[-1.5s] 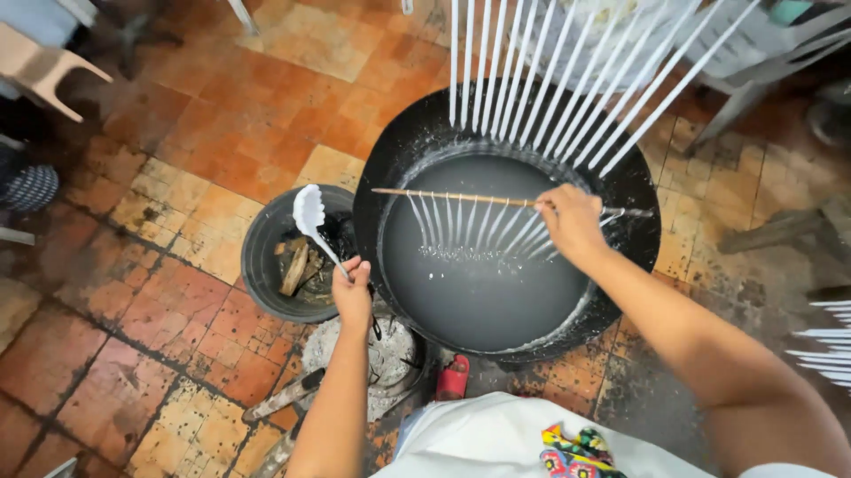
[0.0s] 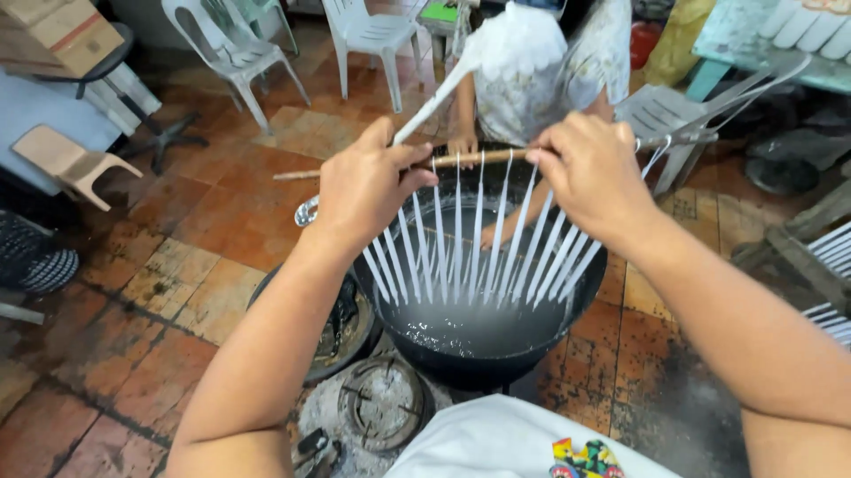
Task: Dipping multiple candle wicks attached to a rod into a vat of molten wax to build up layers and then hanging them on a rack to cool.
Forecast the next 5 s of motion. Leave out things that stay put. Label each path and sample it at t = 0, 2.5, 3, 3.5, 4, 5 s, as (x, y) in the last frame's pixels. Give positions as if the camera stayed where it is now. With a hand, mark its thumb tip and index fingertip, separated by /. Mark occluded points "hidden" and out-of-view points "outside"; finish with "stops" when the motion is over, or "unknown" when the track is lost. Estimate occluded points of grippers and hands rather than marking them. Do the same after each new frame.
wooden rod with hanging white candles: (481, 212) (141, 253) (146, 264) (197, 249) (225, 261) (233, 267)
white wax-coated ladle: (436, 100) hidden outside (56, 211) (108, 240) (123, 257)
left hand: (430, 177)/(429, 152) (17, 234)/(26, 224) (64, 235)/(37, 253) (124, 245)/(100, 253) (160, 267)/(142, 275) (169, 275)/(155, 284)
right hand: (526, 158)/(538, 156) (539, 293)/(536, 277) (537, 294)/(538, 280) (547, 297)/(539, 309) stops

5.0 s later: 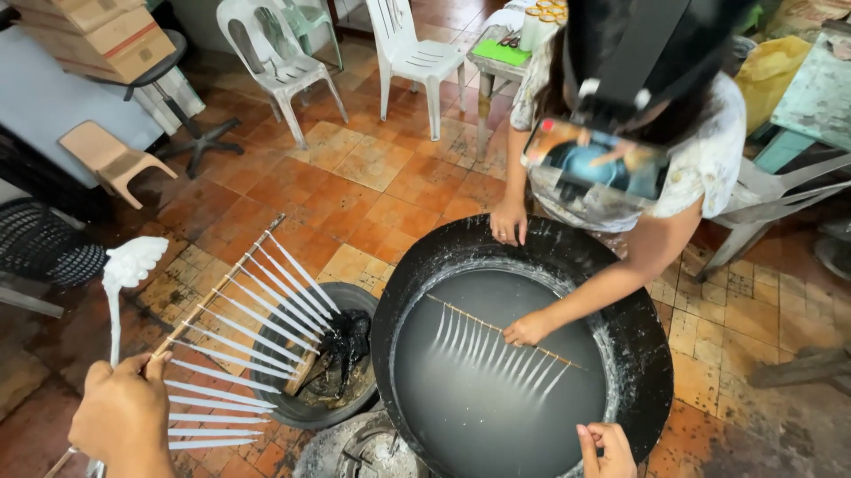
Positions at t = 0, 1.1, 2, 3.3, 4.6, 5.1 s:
wooden rod with hanging white candles: (237, 343) (189, 317) (169, 333) (181, 326) (225, 330) (227, 328)
white wax-coated ladle: (114, 332) outside outside outside (84, 311) (93, 312)
left hand: (162, 354)/(147, 361) (77, 312)/(46, 317) (54, 322)/(40, 332) (68, 317)/(42, 328) (137, 342)/(117, 347) (142, 344)/(126, 350)
right hand: (582, 424)/(581, 438) (577, 420)/(575, 421) (573, 422)/(570, 397) (577, 420)/(583, 403) unknown

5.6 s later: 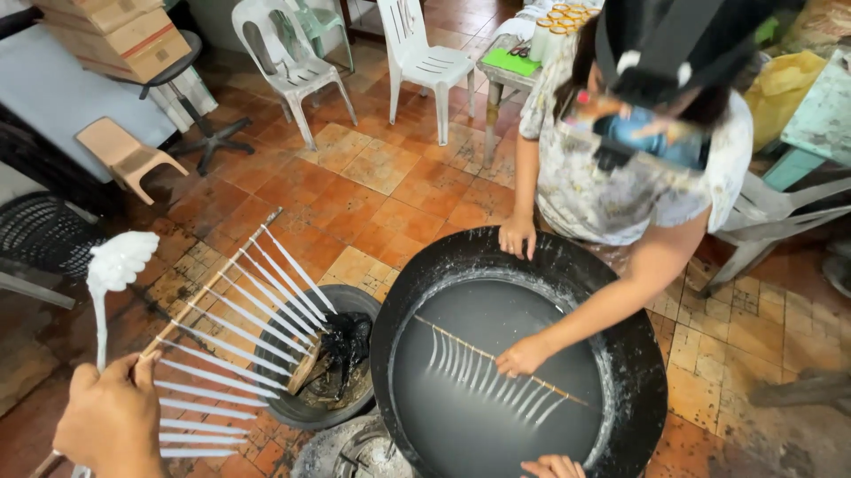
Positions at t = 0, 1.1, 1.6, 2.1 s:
wooden rod with hanging white candles: (226, 345) hidden hidden (535, 356)
white wax-coated ladle: (101, 325) hidden hidden (287, 321)
right hand: (523, 467)/(521, 462) (539, 449)/(536, 435) unknown

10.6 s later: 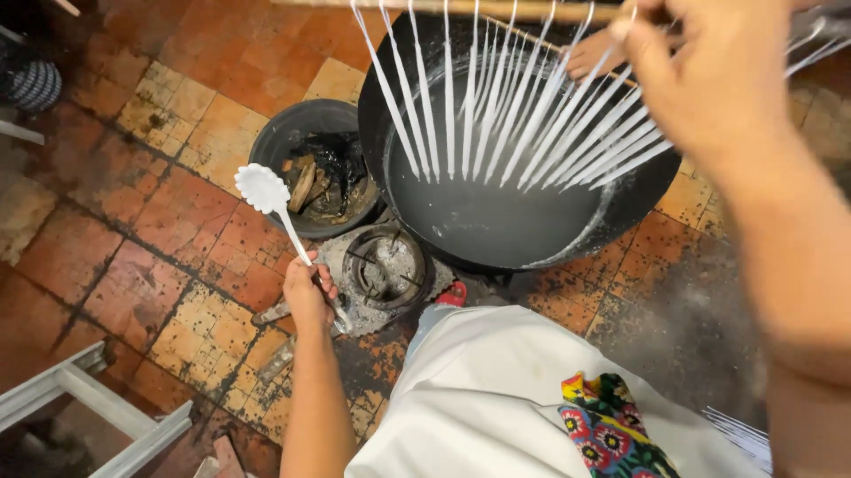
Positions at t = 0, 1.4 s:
wooden rod with hanging white candles: (532, 80) (493, 159)
white wax-coated ladle: (291, 236) (296, 264)
left hand: (310, 266)/(314, 257) (304, 283)/(312, 277)
right hand: (603, 39)/(584, 54) (524, 158)/(526, 154)

